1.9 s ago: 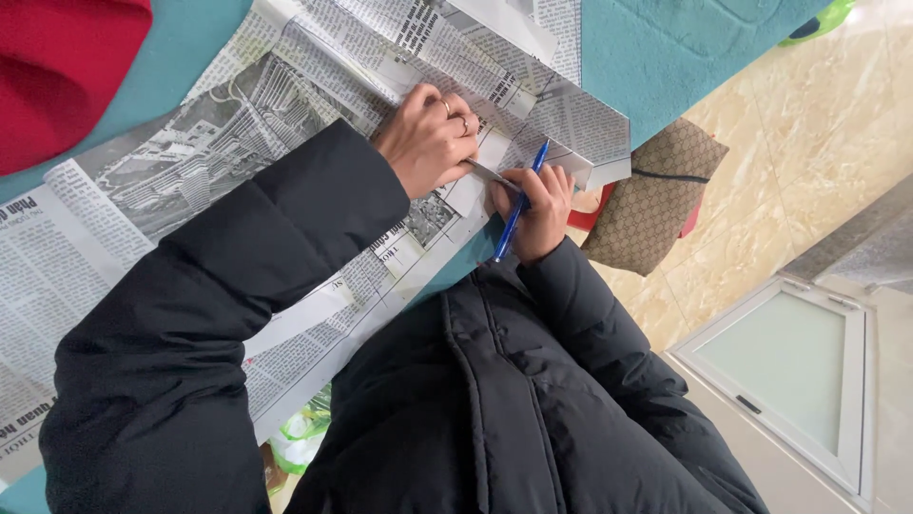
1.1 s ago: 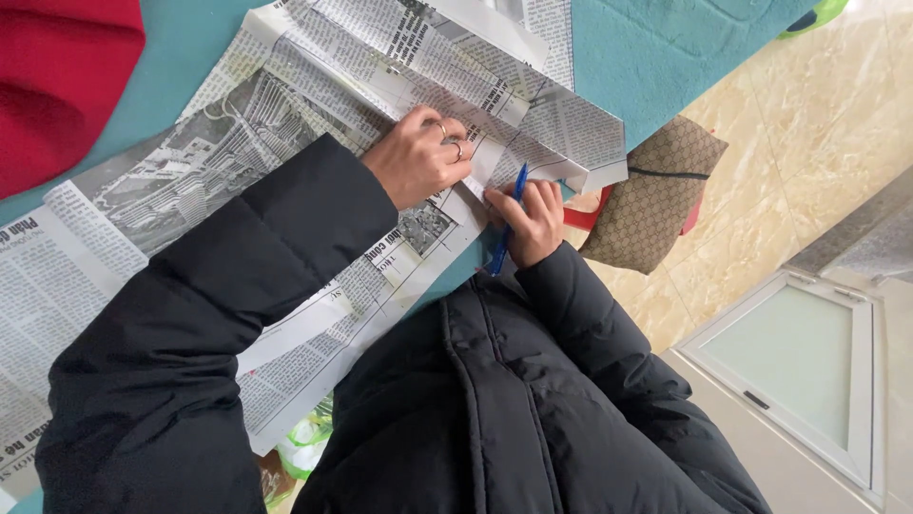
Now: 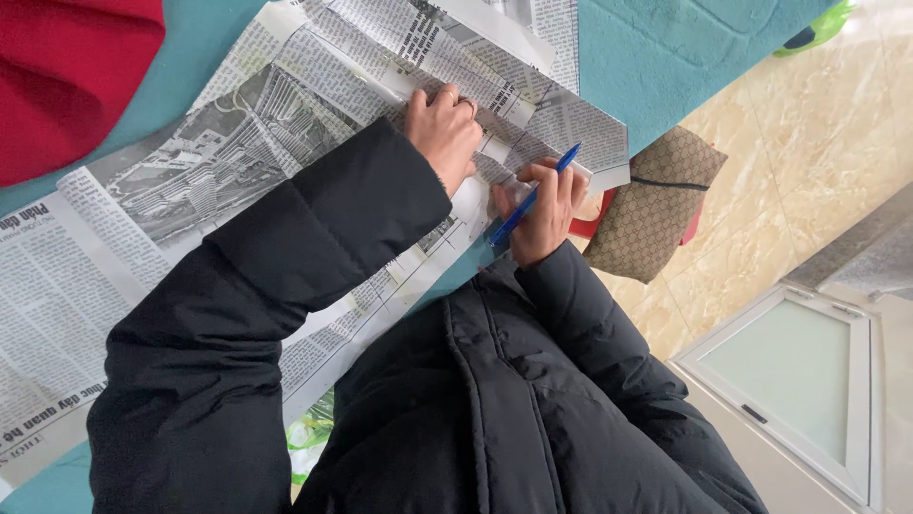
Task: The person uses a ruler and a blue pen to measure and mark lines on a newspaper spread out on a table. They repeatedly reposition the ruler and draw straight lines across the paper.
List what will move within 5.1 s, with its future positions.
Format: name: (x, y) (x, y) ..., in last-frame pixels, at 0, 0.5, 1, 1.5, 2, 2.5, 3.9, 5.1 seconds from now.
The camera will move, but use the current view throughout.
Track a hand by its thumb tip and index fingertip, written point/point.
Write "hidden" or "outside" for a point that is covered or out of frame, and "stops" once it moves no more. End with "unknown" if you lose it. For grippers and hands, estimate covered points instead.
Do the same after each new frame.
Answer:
blue pen: (532, 198) (508, 230) (513, 230) (513, 234) (519, 230) (541, 234) (559, 118) (570, 72)
pleated newspaper sheet: (278, 150) (283, 148) (281, 154) (287, 184) (290, 205) (288, 204) (295, 195) (296, 193)
left hand: (472, 162)/(467, 140) (476, 166)/(460, 138) (464, 144)/(430, 131) (465, 141)/(458, 135) (476, 189)/(475, 165) (484, 173)/(472, 161) (506, 181)/(471, 158) (511, 182)/(501, 132)
right hand: (503, 182)/(523, 182) (495, 209)/(491, 204) (500, 212)/(504, 217) (494, 219)/(504, 222) (500, 218)/(504, 217) (532, 223)/(535, 230) (530, 122)/(559, 115) (541, 74)/(564, 69)

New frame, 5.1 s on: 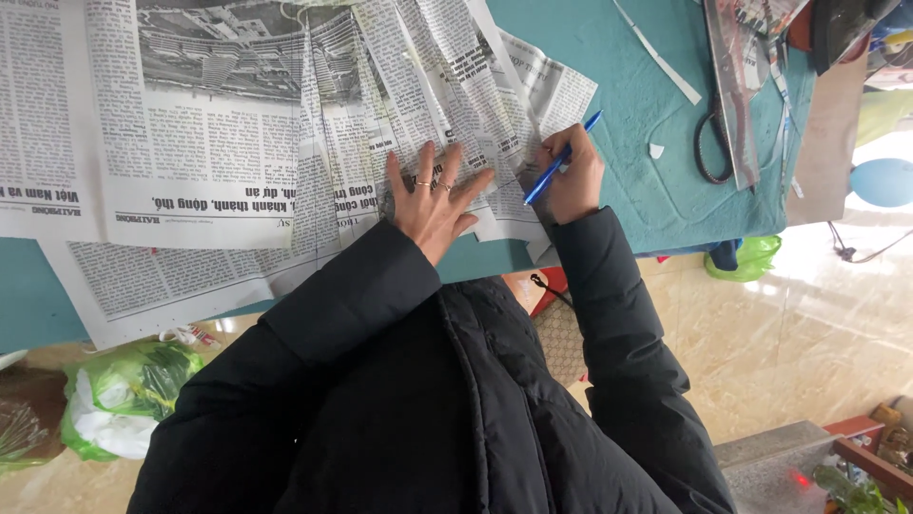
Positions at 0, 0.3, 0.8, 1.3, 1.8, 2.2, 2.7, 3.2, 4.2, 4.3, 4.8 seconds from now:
blue pen: (561, 158) (560, 156) (543, 184) (531, 223) (527, 231) (510, 248) (517, 241) (523, 239) (517, 243) (509, 245) (524, 243)
left hand: (479, 218)/(490, 171) (475, 217)/(492, 171) (479, 216)/(492, 171) (475, 192)/(490, 157) (470, 223)/(484, 166) stops
right hand: (539, 149)/(557, 153) (536, 147)/(556, 150) (523, 173)/(531, 182) (514, 215)/(516, 202) (497, 216)/(501, 216) (480, 228)/(490, 233) (490, 221)/(498, 228) (497, 218)/(503, 223) (491, 219)/(499, 228) (489, 220)/(496, 230) (502, 221)/(505, 218)

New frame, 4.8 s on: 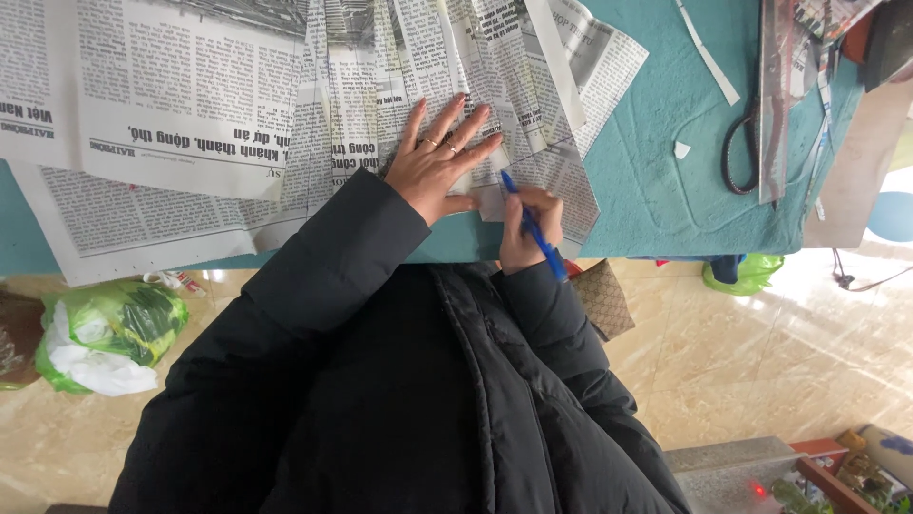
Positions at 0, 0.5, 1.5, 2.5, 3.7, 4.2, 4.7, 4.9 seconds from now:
blue pen: (534, 226) (490, 235) (460, 237) (406, 254) (411, 256) (410, 256) (397, 221) (401, 221)
pleated newspaper sheet: (292, 76) (285, 71) (271, 23) outside (292, 119) (286, 127) (271, 125) (264, 96)
left hand: (481, 201)/(502, 135) (425, 191)/(456, 150) (381, 188)/(442, 151) (409, 157)/(411, 150) (399, 113)/(406, 113) (401, 140)/(410, 136) (397, 123)/(396, 113) (383, 70)/(402, 61)
right hand: (514, 199)/(517, 197) (468, 215)/(474, 212) (417, 217)/(459, 222) (397, 217)/(409, 245) (411, 217)/(410, 238) (408, 220)/(407, 246) (400, 190)/(398, 209) (398, 193)/(399, 206)

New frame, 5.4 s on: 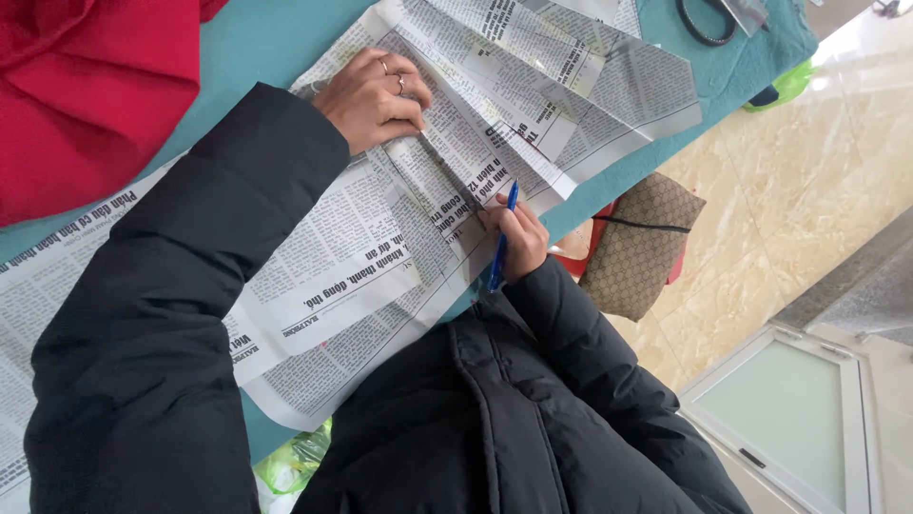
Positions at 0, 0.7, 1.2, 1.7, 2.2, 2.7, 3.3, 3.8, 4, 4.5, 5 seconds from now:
blue pen: (504, 237) (504, 238) (509, 238) (506, 240) (503, 243) (503, 243) (498, 242) (500, 241) (500, 241) (503, 240) (524, 246)
pleated newspaper sheet: (349, 207) (336, 203) (339, 201) (345, 203) (339, 199) (340, 199) (343, 204) (352, 207) (354, 209) (360, 214) (342, 126)
left hand: (423, 128)/(418, 126) (366, 25)/(346, 35) (356, 24)/(343, 36) (422, 128)/(431, 113) (407, 113)/(411, 102) (403, 107)/(399, 109) (420, 132)/(422, 122) (425, 135)/(425, 133) (435, 147)/(435, 142) (438, 147)/(431, 147) (475, 196)/(467, 192)
right hand: (485, 214)/(497, 233) (485, 214)/(495, 230) (490, 213)/(504, 235) (487, 218)/(502, 236) (484, 220)/(494, 237) (485, 221)/(496, 238) (481, 224)/(487, 232) (483, 224)/(490, 233) (483, 220)/(491, 233) (483, 216)/(490, 231) (489, 233)/(512, 231)

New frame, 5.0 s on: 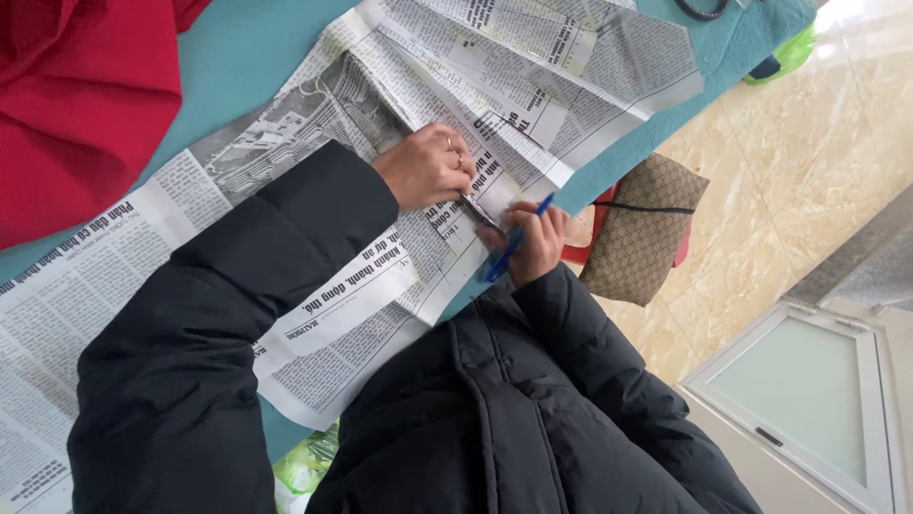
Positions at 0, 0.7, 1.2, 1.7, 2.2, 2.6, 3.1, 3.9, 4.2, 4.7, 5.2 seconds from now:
blue pen: (519, 238) (516, 258) (512, 266) (515, 259) (519, 263) (512, 268) (515, 252) (518, 257) (508, 265) (519, 257) (520, 250)
pleated newspaper sheet: (328, 128) (321, 141) (327, 142) (329, 143) (324, 144) (325, 140) (324, 140) (322, 146) stops
left hand: (467, 191)/(459, 187) (476, 208)/(471, 203) (482, 192)/(474, 202) (487, 204)/(474, 202) (487, 202)/(475, 203) (478, 205)/(472, 205) (480, 207)/(469, 200) (483, 213)/(481, 211) (483, 200)/(477, 209) (481, 207)/(481, 209) (487, 209)/(475, 203)
right hand: (484, 228)/(507, 225) (494, 233)/(508, 252) (490, 246)/(506, 259) (490, 241)/(510, 247) (499, 236)/(517, 257) (490, 250)/(497, 265) (489, 237)/(513, 247) (496, 229)/(516, 250) (497, 246)/(501, 257) (497, 234)/(516, 251) (496, 231)/(518, 244)

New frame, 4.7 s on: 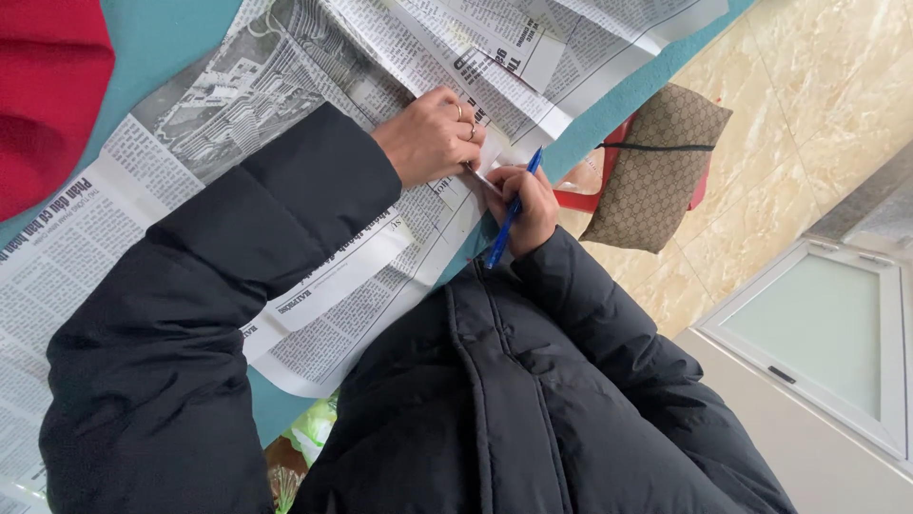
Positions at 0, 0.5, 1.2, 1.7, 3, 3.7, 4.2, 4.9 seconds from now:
blue pen: (515, 208) (517, 201) (522, 187) (524, 177) (535, 206) (482, 86) (458, 67) (447, 71)
pleated newspaper sheet: (292, 97) (292, 101) (291, 111) (293, 125) (338, 145) (346, 136) (343, 143) (345, 133)
left hand: (473, 155)/(473, 158) (479, 158)/(465, 151) (468, 157)/(474, 132) (466, 142)/(479, 100) (480, 158)/(477, 157) (514, 188)/(478, 153) (507, 183)/(478, 154) (476, 171)/(458, 151)
right hand: (491, 185)/(512, 203) (491, 182)/(515, 195) (487, 181)/(523, 175) (482, 174)/(525, 166) (514, 211)/(519, 199) (453, 116)/(472, 84) (431, 100)/(441, 69) (431, 110)/(436, 75)

